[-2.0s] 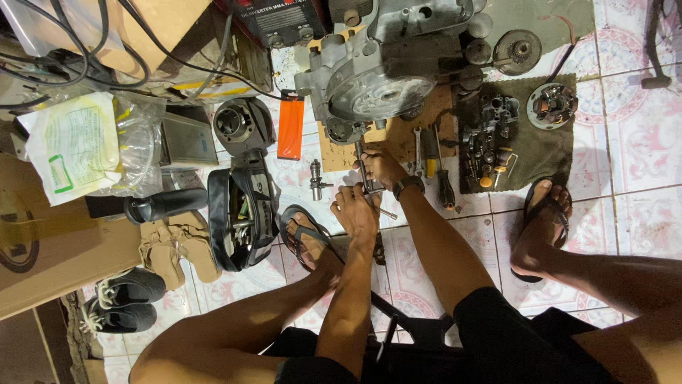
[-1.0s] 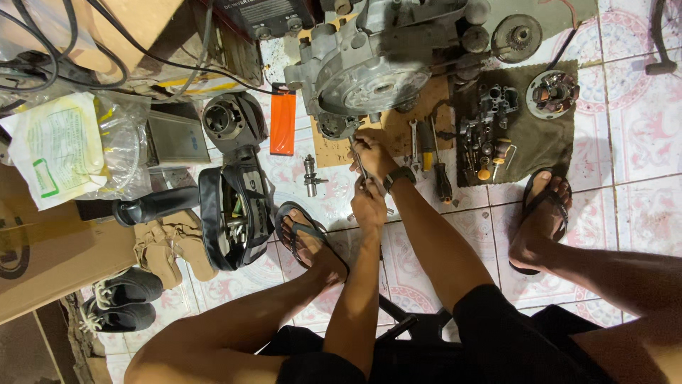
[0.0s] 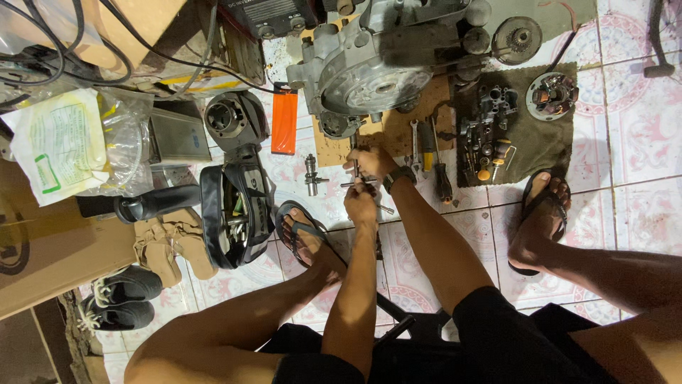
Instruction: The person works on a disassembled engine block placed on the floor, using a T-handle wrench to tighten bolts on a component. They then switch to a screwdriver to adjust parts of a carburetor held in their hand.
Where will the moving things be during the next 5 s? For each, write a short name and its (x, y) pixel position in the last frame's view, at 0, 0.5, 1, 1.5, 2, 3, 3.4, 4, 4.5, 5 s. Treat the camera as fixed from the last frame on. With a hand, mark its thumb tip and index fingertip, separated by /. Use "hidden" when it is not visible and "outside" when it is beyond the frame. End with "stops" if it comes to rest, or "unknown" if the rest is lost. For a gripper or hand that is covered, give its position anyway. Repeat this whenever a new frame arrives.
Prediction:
left hand: (361, 178)/(370, 184) (344, 158)/(345, 169) (361, 150)/(354, 154) (361, 146)/(351, 150) stops
right hand: (346, 157)/(345, 162) (353, 159)/(355, 158) (359, 157)/(357, 158) (358, 163)/(358, 157) (355, 167)/(360, 170) stops

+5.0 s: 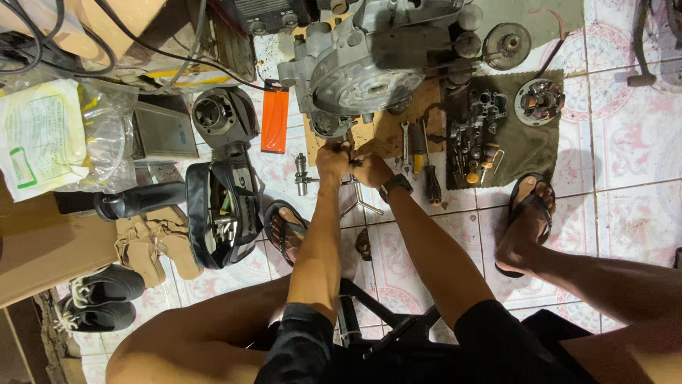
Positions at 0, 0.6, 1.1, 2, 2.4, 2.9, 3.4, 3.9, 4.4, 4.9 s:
T-handle socket wrench: (351, 163) (351, 164) (351, 165) (357, 174) (369, 185) (378, 191) (377, 193) (387, 211) (381, 204) (389, 200)
steel screwdriver bit: hidden hidden hidden hidden (390, 189) (385, 173) (430, 167) hidden hidden hidden
left hand: (349, 146)/(345, 149) (353, 147)/(347, 149) (355, 148)/(347, 148) (353, 157)/(354, 161) (363, 169)/(378, 172) (366, 164)/(380, 171) (364, 165)/(392, 170) (373, 164)/(383, 187) (369, 166)/(379, 184) (377, 172)/(386, 189)
right hand: (348, 169)/(349, 168) (345, 172)/(345, 169) (348, 171)/(346, 167) (362, 182)/(362, 182) (398, 192)/(407, 199) (381, 182)/(390, 178) (423, 181)/(427, 191) (417, 199)/(402, 203) (392, 202)/(392, 196) (452, 186)/(456, 183)

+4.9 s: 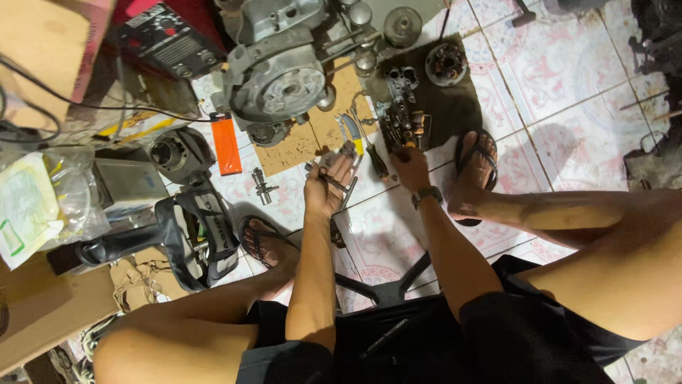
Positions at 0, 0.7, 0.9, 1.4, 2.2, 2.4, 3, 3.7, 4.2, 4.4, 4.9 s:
T-handle socket wrench: (332, 182) (344, 186) (344, 187) (337, 188) (320, 202) (316, 203) (312, 193) (277, 176) (271, 170) (267, 169) (262, 171)
left hand: (315, 162)/(325, 173) (330, 164)/(338, 172) (330, 163)/(339, 172) (326, 166)/(335, 176) (305, 184)/(315, 192) (303, 187)/(312, 195) (308, 180)/(314, 178) (273, 163)/(274, 168) (269, 157)/(272, 161) (257, 162)/(266, 170) (253, 171)/(264, 183)
right hand: (387, 156)/(393, 153) (416, 150)/(416, 150) (415, 152)/(416, 151) (425, 143)/(425, 150) (386, 161)/(394, 162) (386, 163)/(392, 164) (343, 163)/(341, 162) (278, 183)/(274, 172) (274, 181)/(270, 173) (272, 177)/(268, 169) (263, 177)/(262, 169)

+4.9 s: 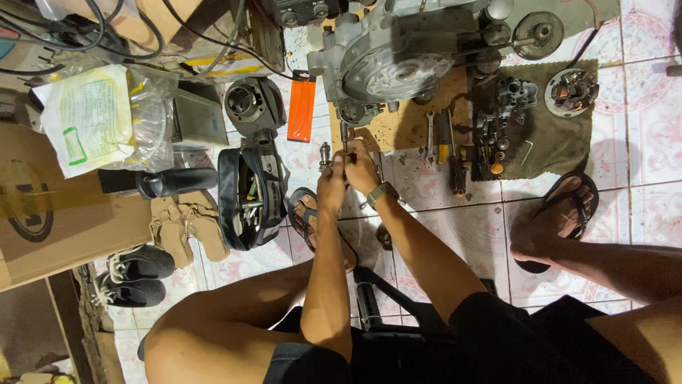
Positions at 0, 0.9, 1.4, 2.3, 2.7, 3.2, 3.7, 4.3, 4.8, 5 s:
left hand: (344, 154)/(342, 167) (349, 148)/(343, 172) (346, 152)/(348, 164) (347, 140)/(344, 144) (347, 135)/(339, 137) (351, 138)/(339, 137) (347, 137)/(342, 137) (350, 137)/(342, 136) (353, 136)/(343, 136) (348, 133)/(341, 134)
right hand: (342, 159)/(342, 149) (346, 177)/(350, 169) (349, 179)/(351, 166) (346, 159)/(348, 157) (351, 165)/(349, 161) (350, 158)/(351, 153) (350, 159)/(350, 158) stops

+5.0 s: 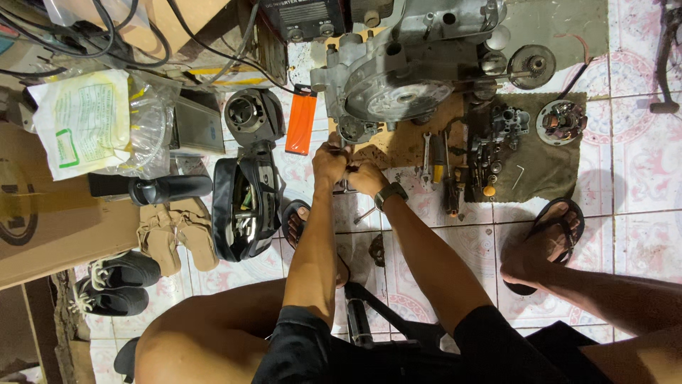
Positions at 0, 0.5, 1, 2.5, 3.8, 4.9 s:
T-handle socket wrench: (346, 170) (344, 170) (344, 171) (346, 170) (356, 172) (392, 192)
left hand: (347, 148)/(340, 148) (346, 148)/(337, 148) (347, 148)/(340, 149) (347, 147)/(341, 143) (340, 143)/(338, 144) (368, 171)/(372, 173)
right hand: (347, 178)/(343, 174) (340, 175)/(342, 176) (339, 177)/(341, 175) (336, 179)/(344, 180) (355, 187)/(356, 185) (388, 203)/(390, 205)

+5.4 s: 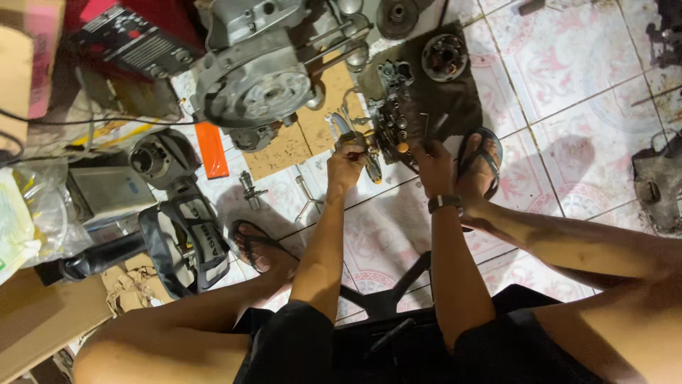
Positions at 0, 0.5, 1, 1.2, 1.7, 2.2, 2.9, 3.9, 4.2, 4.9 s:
T-handle socket wrench: (428, 147) (436, 142) (434, 142) (376, 151) (333, 176) (337, 176) (293, 152) (332, 185) stops
small dark metal part: (353, 155) (350, 152) (346, 150) (345, 148) (283, 205) (286, 203) (231, 174) (285, 200) (288, 197) (301, 191)
left hand: (364, 154)/(363, 149) (391, 151)/(392, 148) (390, 149)/(384, 149) (351, 141)/(350, 141) (284, 200)/(284, 201) (290, 194)/(289, 194) (232, 159)/(234, 162) (288, 194)/(291, 195) (293, 191)/(297, 192) (309, 187)/(312, 184)
right hand: (417, 145)/(419, 146) (427, 143)/(429, 147) (422, 144)/(424, 148) (370, 157)/(377, 157) (327, 185)/(337, 181) (330, 186)/(342, 182) (276, 151)/(277, 157) (380, 159)/(386, 151) (364, 143)/(371, 138) (363, 143)/(371, 133)

